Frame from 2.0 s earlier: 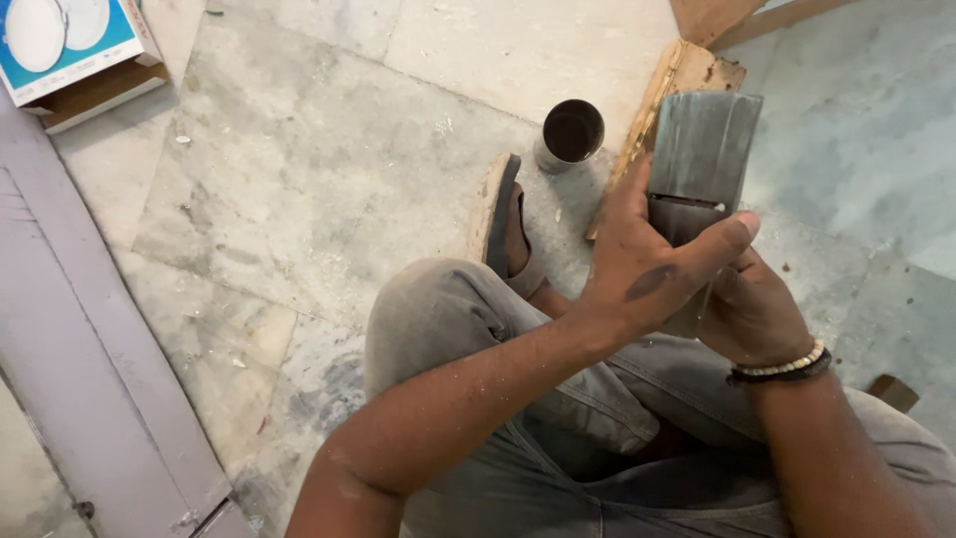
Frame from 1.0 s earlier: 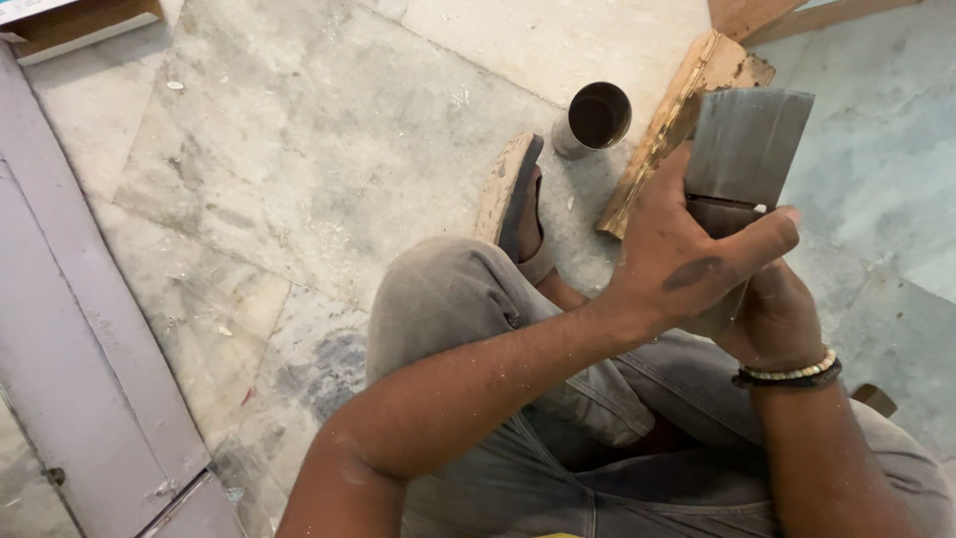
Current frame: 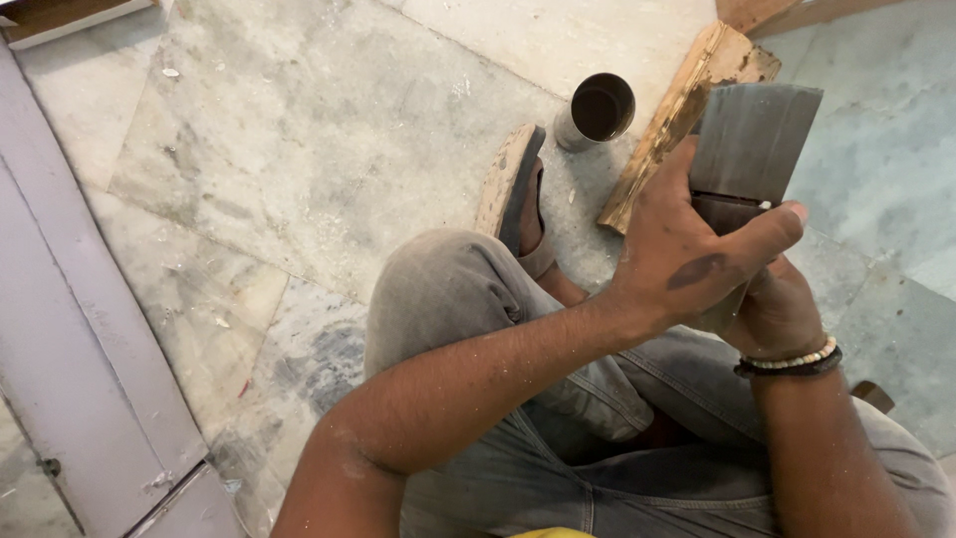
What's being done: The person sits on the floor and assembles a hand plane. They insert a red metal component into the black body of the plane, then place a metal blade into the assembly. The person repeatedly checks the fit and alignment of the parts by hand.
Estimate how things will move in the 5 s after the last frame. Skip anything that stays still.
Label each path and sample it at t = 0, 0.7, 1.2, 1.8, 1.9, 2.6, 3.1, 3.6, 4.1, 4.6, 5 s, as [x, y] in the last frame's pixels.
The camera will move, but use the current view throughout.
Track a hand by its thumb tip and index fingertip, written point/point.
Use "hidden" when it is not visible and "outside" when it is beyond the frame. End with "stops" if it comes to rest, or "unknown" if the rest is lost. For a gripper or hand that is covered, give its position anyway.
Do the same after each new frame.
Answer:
black and grey hand plane body with red knob: [738, 202] [739, 199] [736, 197] [730, 195] [731, 194] [730, 197] [722, 184] [759, 196] [664, 168] [613, 157] [626, 176]
red metal lever cap: hidden hidden hidden hidden hidden hidden hidden hidden [727, 217] [645, 218] [683, 187]
orange metal plane blade: hidden hidden hidden hidden hidden hidden hidden hidden [733, 267] [631, 230] [656, 239]
left hand: [792, 218]/[745, 171] [792, 223]/[745, 174] [792, 220]/[740, 169] [783, 219]/[731, 172] [781, 219]/[733, 171] [782, 216]/[732, 171] [776, 205]/[727, 159] [803, 244]/[763, 177] [687, 169]/[701, 109] [595, 111]/[661, 102] [608, 124]/[675, 117]
right hand: [753, 249]/[693, 215] [753, 249]/[705, 209] [742, 241]/[703, 212] [747, 245]/[694, 207] [747, 251]/[699, 205] [752, 249]/[691, 207] [715, 253]/[669, 211] [731, 241]/[701, 182] [770, 250]/[732, 207] [642, 238]/[653, 206] [678, 203]/[690, 176]

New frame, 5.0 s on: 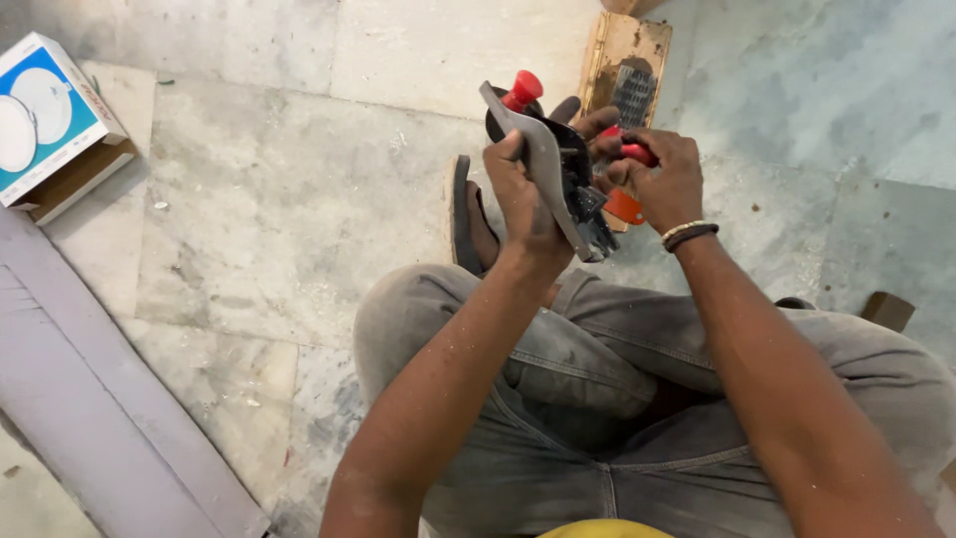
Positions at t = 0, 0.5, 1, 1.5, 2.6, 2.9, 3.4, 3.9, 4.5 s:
black and grey hand plane body with red knob: [551, 169] [581, 166] [597, 159] [597, 158] [792, 206] [717, 172] [687, 222] [660, 204] [667, 206]
orange metal plane blade: [623, 205] [634, 213] [651, 226] [630, 241] hidden hidden [675, 311] [647, 295] [656, 286]
left hand: [513, 134]/[577, 100] [551, 113]/[596, 102] [526, 140]/[634, 96] [587, 173]/[623, 115] [845, 291]/[744, 199] [744, 220]/[692, 165] [706, 242]/[705, 205] [680, 233]/[672, 208] [676, 238]/[670, 221]
right hand: [631, 165]/[632, 136] [624, 212]/[633, 189] [667, 232]/[670, 212] [647, 251]/[660, 240] [708, 236]/[683, 221] [756, 221]/[716, 199] [665, 325]/[660, 328] [649, 300]/[634, 304] [655, 300]/[640, 318]

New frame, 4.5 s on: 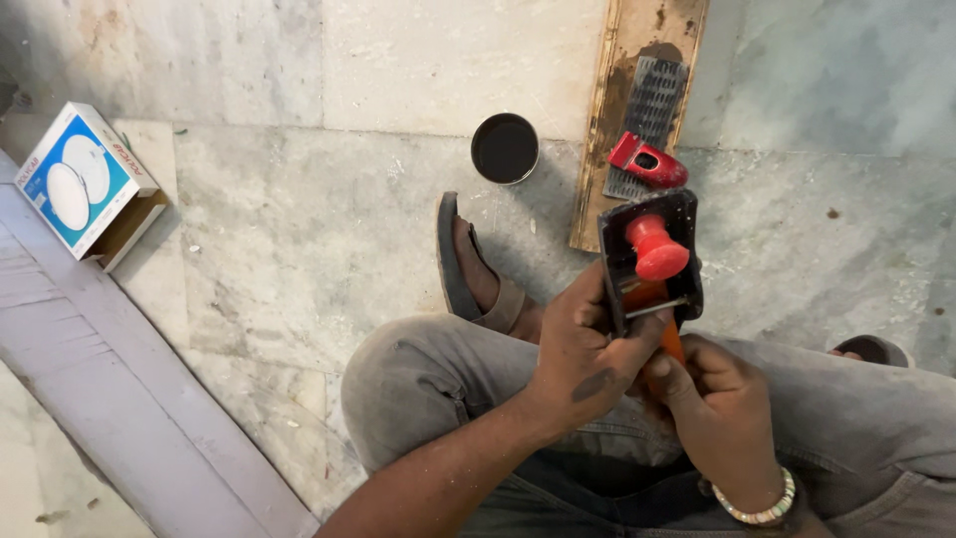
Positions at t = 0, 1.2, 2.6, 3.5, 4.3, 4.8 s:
black and grey hand plane body with red knob: [653, 266] [644, 258] [552, 206] [568, 223] [564, 227] [584, 214]
red metal lever cap: [647, 161] [647, 161] [763, 176] [617, 297] [613, 276] [621, 268]
orange metal plane blade: [665, 335] [655, 336] [602, 277] [604, 314] hidden hidden
left hand: [662, 309]/[657, 284] [647, 310]/[648, 278] [576, 237]/[573, 214] [544, 222]/[585, 223] [534, 243]/[582, 232] [546, 239]/[593, 230]
right hand: [659, 357]/[646, 369] [657, 353]/[635, 368] [762, 218]/[749, 203] [620, 343]/[660, 293] [608, 323]/[644, 281] [617, 312]/[654, 268]

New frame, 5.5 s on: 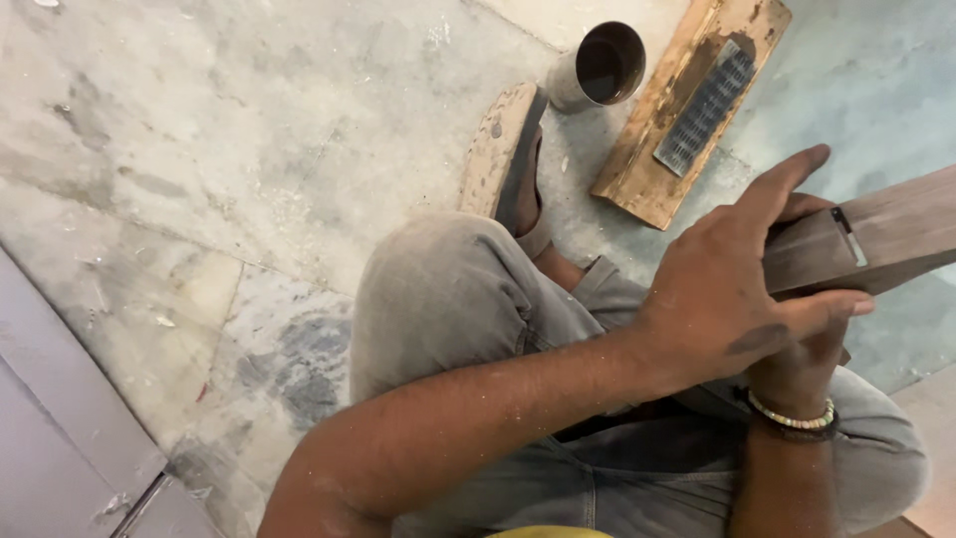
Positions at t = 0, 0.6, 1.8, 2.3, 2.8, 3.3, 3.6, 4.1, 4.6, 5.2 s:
black and grey hand plane body with red knob: [844, 242] [782, 197] [730, 192] [719, 174] [712, 168] [719, 170] [723, 175] [737, 187] [726, 193] [762, 225]
red metal lever cap: [766, 252] [783, 270] [751, 260] [706, 227] [698, 217] [711, 224] [718, 234] [739, 257] [724, 250] hidden
orange metal plane blade: hidden [754, 342] [714, 297] [736, 290] hidden hidden hidden hidden hidden hidden
left hand: [884, 314]/[811, 166] [779, 210]/[770, 240] [730, 205]/[708, 214] [757, 202]/[737, 197] [752, 204]/[734, 199] [751, 194]/[732, 192] [747, 196]/[733, 198] [744, 206]/[728, 213] [779, 223]/[738, 216] [811, 269]/[757, 179]
right hand: [851, 292]/[807, 230] [762, 270]/[791, 285] [720, 290]/[805, 228] [676, 248]/[752, 181] [675, 240]/[735, 181] [686, 245]/[753, 189] [695, 250]/[757, 198] [710, 275]/[783, 215] [701, 252]/[723, 223] [740, 284]/[717, 258]

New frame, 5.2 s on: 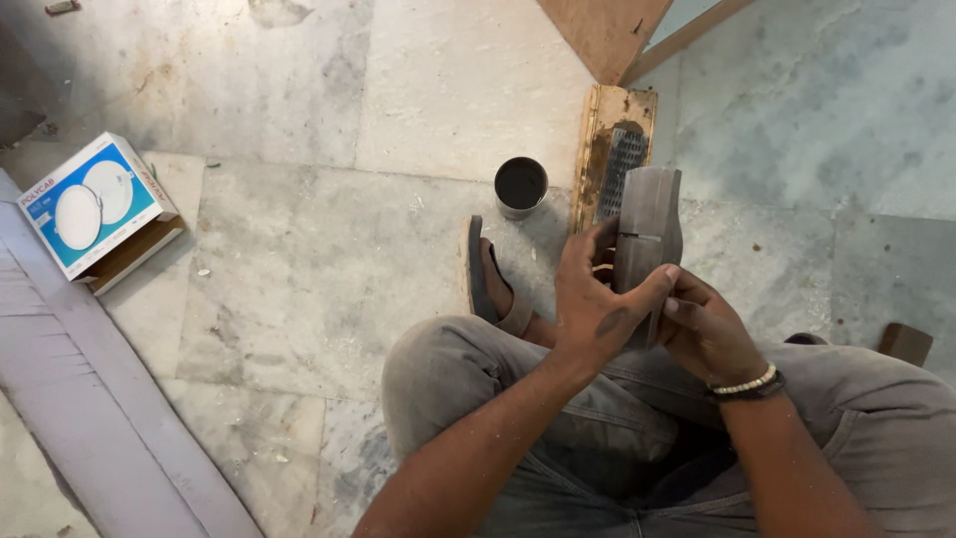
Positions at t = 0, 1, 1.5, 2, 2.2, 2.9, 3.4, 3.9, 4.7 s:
black and grey hand plane body with red knob: [647, 247] [650, 242] [626, 258] [629, 253] [628, 250] [632, 243] [627, 244] [603, 242] [619, 237]
left hand: [668, 270]/[615, 218] [678, 263]/[613, 221] [664, 271]/[624, 233] [668, 270]/[622, 240] [665, 266]/[616, 238] [659, 261]/[621, 240] [656, 259]/[621, 246] [637, 246]/[615, 242] [653, 247]/[614, 234]
right hand: [668, 296]/[647, 281] [651, 295]/[649, 291] [637, 308]/[623, 297] [639, 311]/[626, 291] [648, 306]/[629, 302] [675, 290]/[652, 272] [666, 286]/[642, 267] [642, 296]/[627, 278] [640, 286]/[628, 281]

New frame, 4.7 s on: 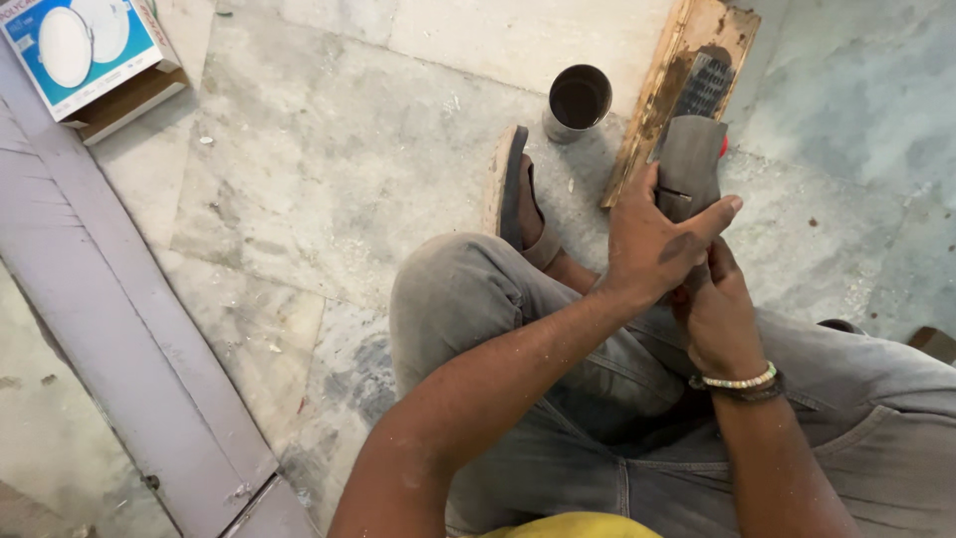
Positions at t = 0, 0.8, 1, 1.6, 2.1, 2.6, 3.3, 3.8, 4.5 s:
black and grey hand plane body with red knob: [687, 187] [681, 191] [685, 187] [675, 190] [656, 208] [648, 209] [637, 234] [632, 241] [633, 229]
red metal lever cap: hidden hidden hidden [701, 234] [683, 229] [674, 224] [657, 241] [655, 248] [651, 239]
left hand: [735, 202]/[685, 182] [731, 202]/[686, 193] [737, 195]/[689, 192] [737, 198]/[706, 167] [697, 178]/[690, 171] [693, 178]/[684, 179] [674, 203]/[665, 202] [665, 208]/[657, 206] [679, 208]/[656, 199]
right hand: [694, 245]/[677, 238] [691, 254]/[679, 226] [693, 249]/[684, 222] [702, 253]/[683, 205] [690, 243]/[660, 219] [678, 241]/[656, 229] [658, 241]/[633, 243] [652, 248]/[624, 250] [650, 245]/[622, 245]

